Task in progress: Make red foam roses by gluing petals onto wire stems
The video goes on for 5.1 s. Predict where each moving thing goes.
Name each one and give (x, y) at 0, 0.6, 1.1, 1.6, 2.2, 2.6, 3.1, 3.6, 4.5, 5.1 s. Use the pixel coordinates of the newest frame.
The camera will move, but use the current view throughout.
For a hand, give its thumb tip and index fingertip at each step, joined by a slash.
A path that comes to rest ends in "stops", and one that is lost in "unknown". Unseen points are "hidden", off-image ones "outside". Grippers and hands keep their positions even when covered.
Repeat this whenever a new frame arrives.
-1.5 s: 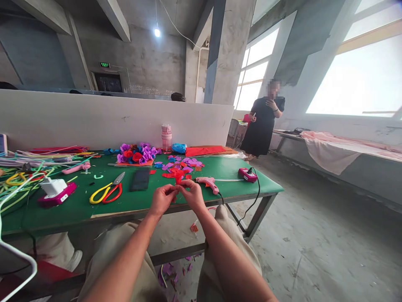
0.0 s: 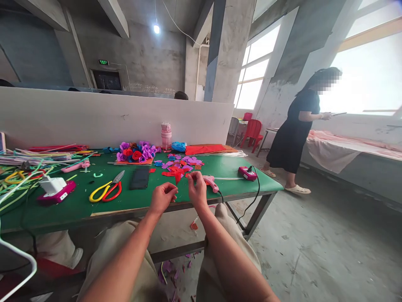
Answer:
red foam rose on wire stem: (178, 177) (174, 175) (169, 175) (168, 174) (162, 172) (163, 159) (165, 165) (164, 165) (160, 164) (148, 162)
pink hot glue gun: (210, 181) (210, 181) (210, 181) (210, 181) (210, 181) (210, 181) (206, 177) (206, 171) (203, 165) (203, 165)
left hand: (180, 188)/(177, 191) (178, 185)/(176, 188) (174, 184)/(172, 185) (172, 182)/(171, 181) (167, 180)/(167, 181) (168, 166)/(166, 168) (170, 171)/(168, 174) (167, 170)/(166, 174) (164, 169)/(163, 172) (159, 166)/(157, 170)
right hand: (190, 176)/(188, 178) (177, 183)/(177, 184) (178, 183)/(173, 189) (171, 191)/(172, 194) (176, 187)/(175, 190) (216, 172)/(214, 179) (210, 184)/(213, 186) (213, 179)/(215, 180) (189, 170)/(189, 173) (171, 164)/(172, 167)

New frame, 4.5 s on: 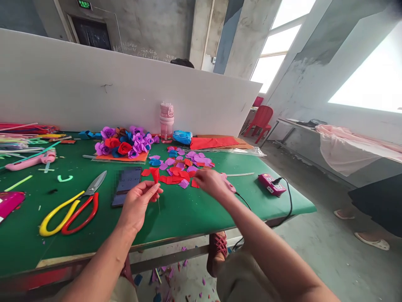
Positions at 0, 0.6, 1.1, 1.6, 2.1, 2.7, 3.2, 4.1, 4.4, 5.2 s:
red foam rose on wire stem: (155, 175) (136, 173) (160, 179) (165, 181) (176, 188) stops
pink hot glue gun: (225, 180) (225, 180) (225, 180) (225, 180) (220, 179) (212, 190) (194, 205) (185, 209) stops
red foam petal: hidden (170, 175) (172, 192) (172, 200) (176, 211) (173, 211) stops
left hand: (162, 185)/(160, 187) (154, 181)/(151, 185) (174, 195)/(170, 192) (175, 194)/(168, 194) (180, 204)/(173, 205) (176, 204)/(172, 206) (173, 206)/(170, 209) stops
right hand: (197, 179)/(197, 181) (173, 175)/(174, 178) (182, 182)/(176, 187) (181, 197)/(185, 198) (222, 186)/(227, 187) (216, 199)/(209, 197) (199, 213)/(197, 214) (193, 217)/(198, 221) stops

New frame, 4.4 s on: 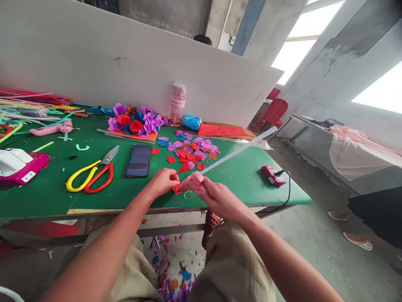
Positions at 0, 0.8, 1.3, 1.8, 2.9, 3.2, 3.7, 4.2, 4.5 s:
red foam rose on wire stem: (183, 169) (183, 169) (184, 169) (183, 169) (184, 169) (184, 169) (180, 164) (172, 158) (173, 159)
pink hot glue gun: (193, 182) (195, 181) (201, 178) (195, 182) (198, 180) (198, 180) (219, 175) (221, 170) (214, 171)
red foam petal: (177, 189) (178, 189) (179, 188) (177, 189) (178, 188) (179, 188) (180, 183) (176, 178) (176, 181)
left hand: (179, 183)/(176, 185) (179, 182)/(176, 185) (179, 183)/(177, 185) (179, 183)/(177, 185) (179, 183)/(177, 185) (179, 183)/(177, 185) (182, 177)/(177, 176) (176, 172)/(172, 172) (178, 174)/(174, 174)
right hand: (198, 190)/(201, 194) (200, 189)/(204, 193) (205, 186)/(207, 190) (200, 190)/(205, 195) (203, 187)/(203, 190) (204, 187)/(204, 189) (225, 179)/(220, 184) (223, 173)/(226, 181) (214, 166)/(213, 170)

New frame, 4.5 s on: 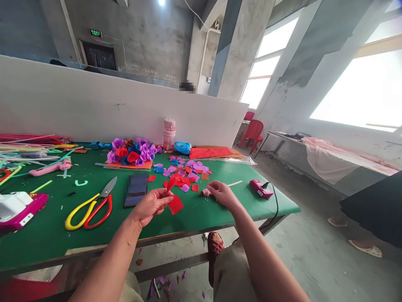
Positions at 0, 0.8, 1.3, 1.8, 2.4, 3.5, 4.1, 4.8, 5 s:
red foam rose on wire stem: (171, 185) (176, 186) (174, 179) (176, 182) (178, 182) (185, 183) (185, 185) (183, 185) (182, 184)
pink hot glue gun: (208, 191) (221, 193) stops
red foam petal: (175, 205) (182, 199) (191, 182) (191, 182) (189, 180) (188, 183) stops
left hand: (176, 197)/(172, 198) (182, 192)/(179, 196) (177, 187)/(172, 190) (179, 193)/(176, 192) (183, 195)/(179, 195) (188, 198)/(184, 198) stops
right hand: (207, 187)/(208, 190) (186, 195)/(187, 200) (198, 182)/(196, 186) (197, 182)/(195, 186) (196, 181)/(193, 186) (193, 185)/(190, 188) (192, 184)/(189, 189) (189, 184)/(185, 188) (188, 184)/(184, 188)

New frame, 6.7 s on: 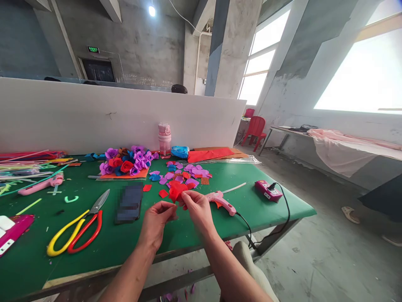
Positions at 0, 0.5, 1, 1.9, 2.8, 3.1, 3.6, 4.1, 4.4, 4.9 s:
red foam rose on wire stem: (174, 193) (173, 193) (174, 193) (174, 195) (175, 193) (166, 203) (165, 204) (167, 201) (171, 196) (172, 197)
red foam petal: (178, 190) (177, 190) (176, 190) (177, 192) (177, 191) (169, 202) (168, 203) (169, 199) (172, 194) (173, 195)
left hand: (178, 205)/(175, 208) (177, 205)/(174, 208) (178, 208)/(172, 208) (179, 209)/(174, 208) (173, 208)/(172, 201) (153, 193)/(167, 194) (152, 193)/(166, 193) (149, 192)/(162, 191) (169, 204)/(171, 201) (171, 206)/(171, 203)
right hand: (182, 193)/(177, 198) (178, 196)/(175, 198) (176, 202)/(174, 203) (177, 202)/(175, 207) (175, 202)/(174, 203) (168, 214)/(167, 213) (168, 215)/(168, 211) (168, 212)/(170, 210) (171, 208)/(171, 207) (170, 209)/(173, 210)

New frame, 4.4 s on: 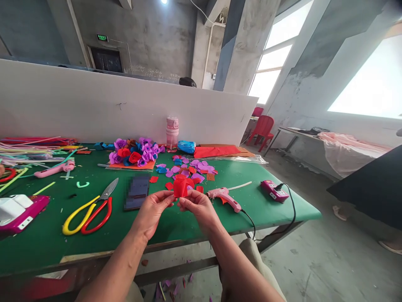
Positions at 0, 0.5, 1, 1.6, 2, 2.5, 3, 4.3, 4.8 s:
red foam rose on wire stem: (180, 188) (181, 189) (180, 189) (176, 190) (174, 186) (173, 186) (170, 185) (163, 187) (171, 194)
pink hot glue gun: (224, 195) (224, 195) (224, 195) (224, 195) (224, 195) (224, 195) (224, 195) (226, 196) (226, 178)
left hand: (177, 196)/(179, 193) (179, 197)/(179, 195) (179, 197)/(178, 196) (178, 197)/(179, 196) (178, 193)/(177, 190) (178, 193)/(177, 191) (175, 190)/(173, 190) (172, 201)/(171, 196) (177, 207)/(176, 203)
right hand: (180, 199)/(180, 199) (179, 200)/(181, 202) (178, 201)/(180, 203) (178, 201)/(180, 201) (179, 198)/(181, 195) (178, 198)/(180, 194) (178, 201)/(172, 192) (233, 195)/(235, 199) (227, 186)/(229, 190)

